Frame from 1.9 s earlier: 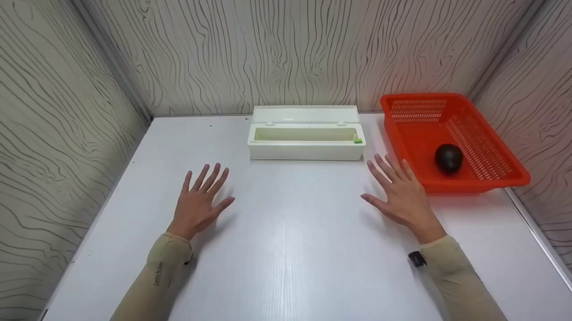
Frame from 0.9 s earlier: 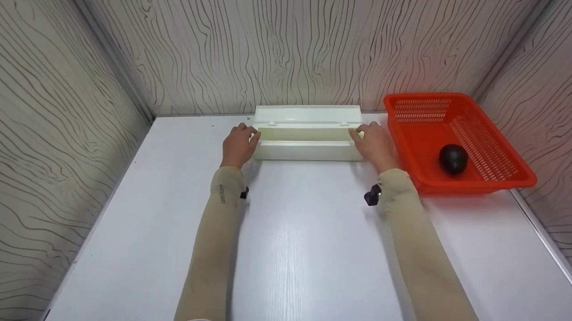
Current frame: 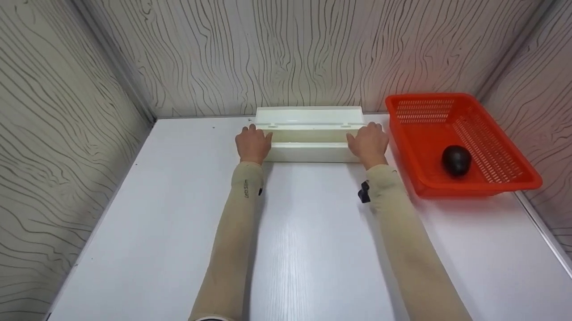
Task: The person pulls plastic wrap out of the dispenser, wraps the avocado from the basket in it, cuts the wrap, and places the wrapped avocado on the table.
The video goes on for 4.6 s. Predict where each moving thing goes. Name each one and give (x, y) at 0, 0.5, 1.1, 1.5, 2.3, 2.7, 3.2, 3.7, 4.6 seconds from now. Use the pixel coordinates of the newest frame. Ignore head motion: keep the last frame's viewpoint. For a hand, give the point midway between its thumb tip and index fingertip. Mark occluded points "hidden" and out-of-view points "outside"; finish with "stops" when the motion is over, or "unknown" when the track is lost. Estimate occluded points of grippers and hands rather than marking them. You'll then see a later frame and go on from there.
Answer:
clear plastic wrap sheet: hidden (309, 141) (311, 140) (309, 139) (308, 137) (308, 135) (308, 134) (309, 134) (310, 130)
left hand: (273, 146) (271, 147) (270, 147) (270, 146) (270, 141) (271, 137) (271, 133) (271, 136) (271, 127)
right hand: (363, 146) (360, 150) (359, 146) (358, 144) (358, 140) (358, 136) (360, 131) (359, 134) (360, 125)

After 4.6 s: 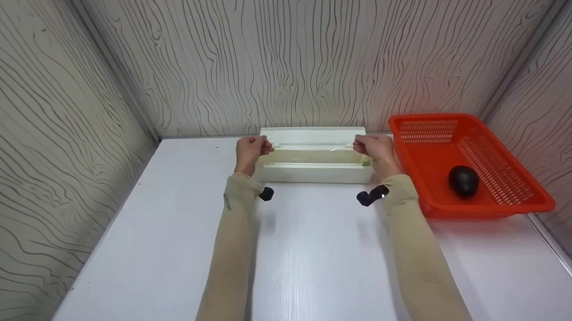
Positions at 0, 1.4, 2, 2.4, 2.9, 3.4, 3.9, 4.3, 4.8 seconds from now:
clear plastic wrap sheet: (313, 150) (312, 140) (312, 141) (312, 155) (312, 178) (312, 187) (313, 188) (313, 188) (315, 184)
left hand: (274, 147) (270, 133) (268, 136) (267, 158) (267, 195) (269, 213) (270, 220) (268, 200) (279, 181)
right hand: (363, 145) (369, 130) (371, 134) (372, 152) (370, 188) (367, 213) (366, 220) (369, 194) (363, 180)

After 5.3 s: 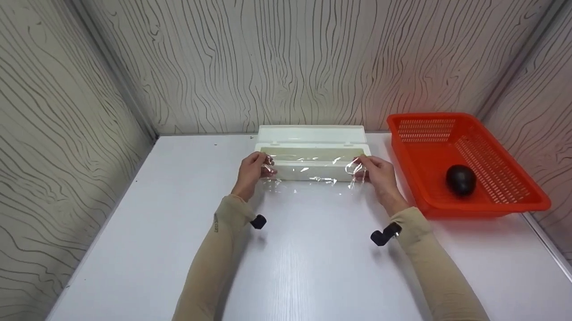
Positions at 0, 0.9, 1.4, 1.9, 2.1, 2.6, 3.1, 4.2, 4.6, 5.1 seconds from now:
clear plastic wrap sheet: (314, 169) (315, 156) (316, 145) (317, 133) (317, 130) (317, 133) (313, 179) (309, 218) stops
left hand: (276, 165) (276, 152) (275, 141) (274, 127) (272, 121) (270, 126) (264, 175) (262, 238) (257, 198) (266, 169)
right hand: (364, 166) (369, 153) (370, 142) (374, 126) (376, 119) (380, 123) (375, 172) (366, 242) (373, 216) (370, 183)

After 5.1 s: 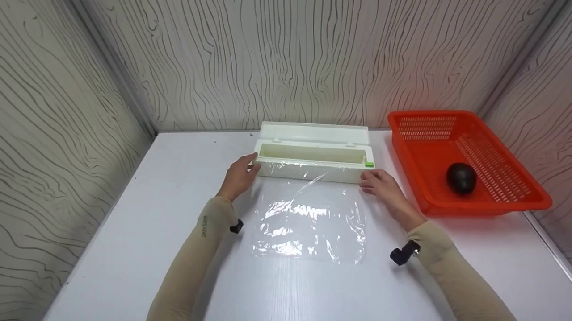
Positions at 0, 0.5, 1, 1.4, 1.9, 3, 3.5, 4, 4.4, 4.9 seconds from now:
clear plastic wrap sheet: (311, 214) (314, 209) (314, 207) (316, 195) (315, 183) (315, 160) (316, 173) (317, 198) (320, 223) (317, 225)
left hand: (265, 166) (264, 167) (276, 176) (274, 165) (275, 154) (274, 137) (276, 166) (273, 194) (276, 225) (272, 240)
right hand: (370, 181) (368, 173) (362, 172) (367, 162) (367, 157) (371, 139) (371, 160) (373, 186) (372, 213) (374, 227)

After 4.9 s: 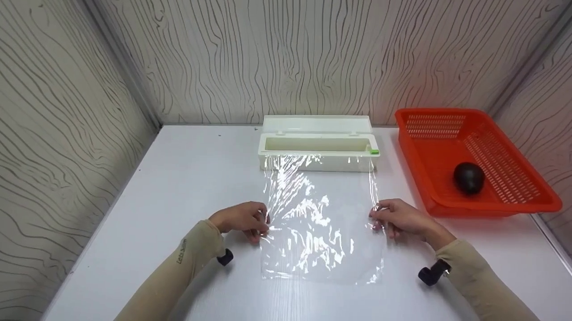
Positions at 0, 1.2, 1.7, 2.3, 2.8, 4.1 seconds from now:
left hand: (275, 235) (264, 168) (275, 159) stops
right hand: (378, 225) (386, 201) (410, 178) (472, 148) (474, 168) (461, 185)

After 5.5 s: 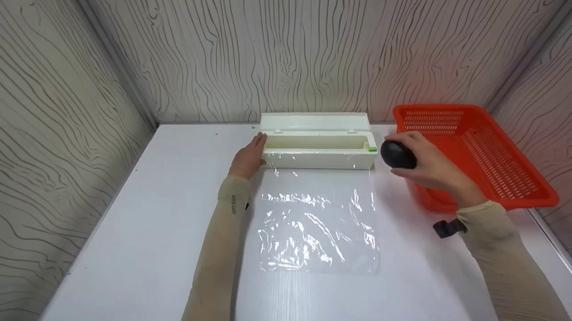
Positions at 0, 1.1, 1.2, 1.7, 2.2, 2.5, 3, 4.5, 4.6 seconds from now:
dark avocado: (399, 154) (324, 214) (322, 216) (319, 220) stops
right hand: (395, 164) (325, 223) (324, 225) (321, 230) (322, 230) (323, 230) (334, 223) (382, 273) (382, 268)

